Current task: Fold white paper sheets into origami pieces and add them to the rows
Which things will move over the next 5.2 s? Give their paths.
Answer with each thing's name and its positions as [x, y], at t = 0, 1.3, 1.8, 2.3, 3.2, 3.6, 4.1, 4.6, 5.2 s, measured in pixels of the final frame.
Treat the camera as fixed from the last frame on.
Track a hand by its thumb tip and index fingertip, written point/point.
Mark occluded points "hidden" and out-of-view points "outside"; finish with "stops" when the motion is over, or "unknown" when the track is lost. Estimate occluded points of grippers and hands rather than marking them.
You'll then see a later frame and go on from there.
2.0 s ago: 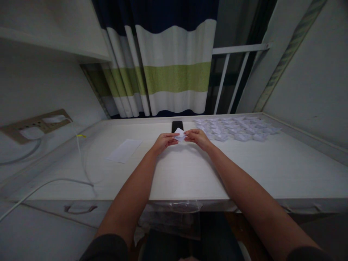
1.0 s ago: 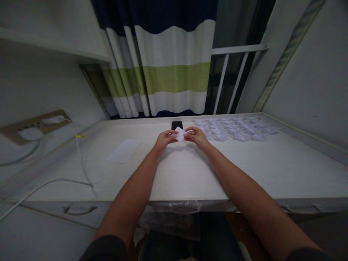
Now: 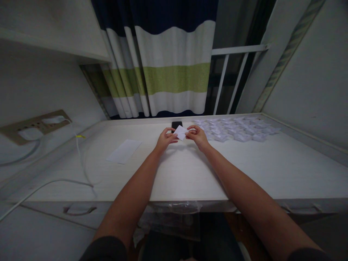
left hand: [178, 135]/[174, 131] [180, 137]/[178, 133] [180, 137]/[180, 134] [179, 137]/[179, 135] stops
right hand: [185, 134]/[188, 131] [181, 137]/[180, 132] [181, 136]/[180, 134] [181, 136]/[181, 135] [181, 138]/[181, 137] [182, 137]/[181, 135] [183, 138]/[184, 138] [183, 136]/[182, 136] [182, 134]/[183, 133]

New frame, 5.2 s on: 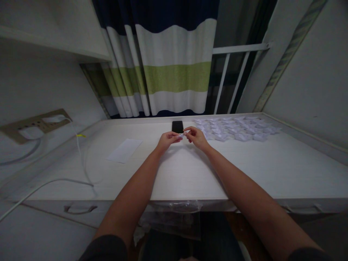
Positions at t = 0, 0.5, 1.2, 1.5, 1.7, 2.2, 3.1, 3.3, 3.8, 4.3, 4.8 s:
left hand: [181, 136]/[180, 137] [183, 139]/[180, 137] [182, 140]/[179, 136] [180, 139]/[179, 133] [179, 138]/[178, 134] [179, 135]/[178, 133] [183, 143]/[181, 133] [184, 143]/[182, 136] [184, 143]/[183, 144] stops
right hand: [183, 133]/[183, 133] [181, 135]/[182, 133] [181, 137]/[180, 132] [182, 136]/[179, 134] [182, 136]/[179, 134] [184, 137]/[178, 137] [179, 138]/[180, 139] stops

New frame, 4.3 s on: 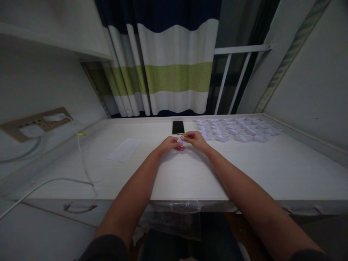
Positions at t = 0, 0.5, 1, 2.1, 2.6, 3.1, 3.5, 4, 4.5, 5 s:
left hand: [185, 145]/[184, 146] [185, 144]/[185, 144] [184, 139]/[181, 139] [183, 138]/[181, 137] [182, 137]/[179, 136] [179, 135]/[177, 136] [181, 137]/[178, 138] [181, 138]/[178, 138] [178, 133]/[176, 134] [178, 134]/[177, 136]

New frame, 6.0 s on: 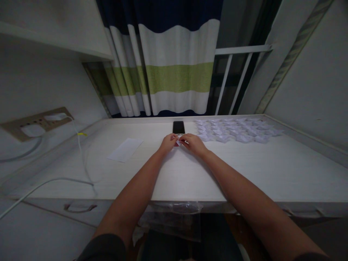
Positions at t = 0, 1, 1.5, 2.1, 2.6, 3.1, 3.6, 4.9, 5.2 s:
white origami paper boat: [179, 141] [183, 134] [181, 135] [181, 138] [181, 138] stops
left hand: [180, 137]/[178, 139] [180, 135]/[178, 135] [180, 136]/[177, 135] [183, 139]/[181, 137] [181, 138]/[180, 137] [176, 131]/[174, 132] [173, 128]/[171, 129] [181, 136]/[176, 133] [181, 136]/[178, 133]
right hand: [180, 142]/[178, 142] [184, 133]/[186, 133] [183, 135]/[184, 135] [181, 139]/[183, 139] [183, 138]/[183, 138] [186, 133]/[188, 133] [188, 130]/[190, 131] [181, 137]/[182, 135] [182, 137]/[183, 135]

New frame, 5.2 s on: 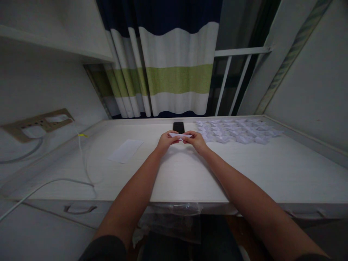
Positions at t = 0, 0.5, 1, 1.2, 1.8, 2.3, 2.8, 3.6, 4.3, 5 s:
left hand: [181, 137]/[178, 134] [180, 136]/[178, 137] [180, 135]/[179, 136] [178, 132]/[178, 136] [175, 130]/[178, 134] [181, 135]/[180, 132] [182, 137]/[181, 133] [183, 137]/[183, 134] [183, 139]/[185, 134] [182, 141]/[184, 135]

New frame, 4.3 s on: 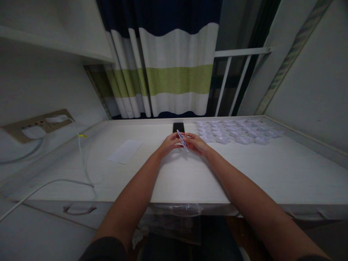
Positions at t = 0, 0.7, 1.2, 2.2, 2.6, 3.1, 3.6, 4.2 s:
right hand: [183, 139]/[185, 139] [183, 139]/[185, 139] [183, 138]/[185, 139] [182, 140]/[184, 138] [183, 139]/[183, 137] [183, 138]/[184, 137] [184, 136]/[183, 137] [187, 133]/[188, 132]

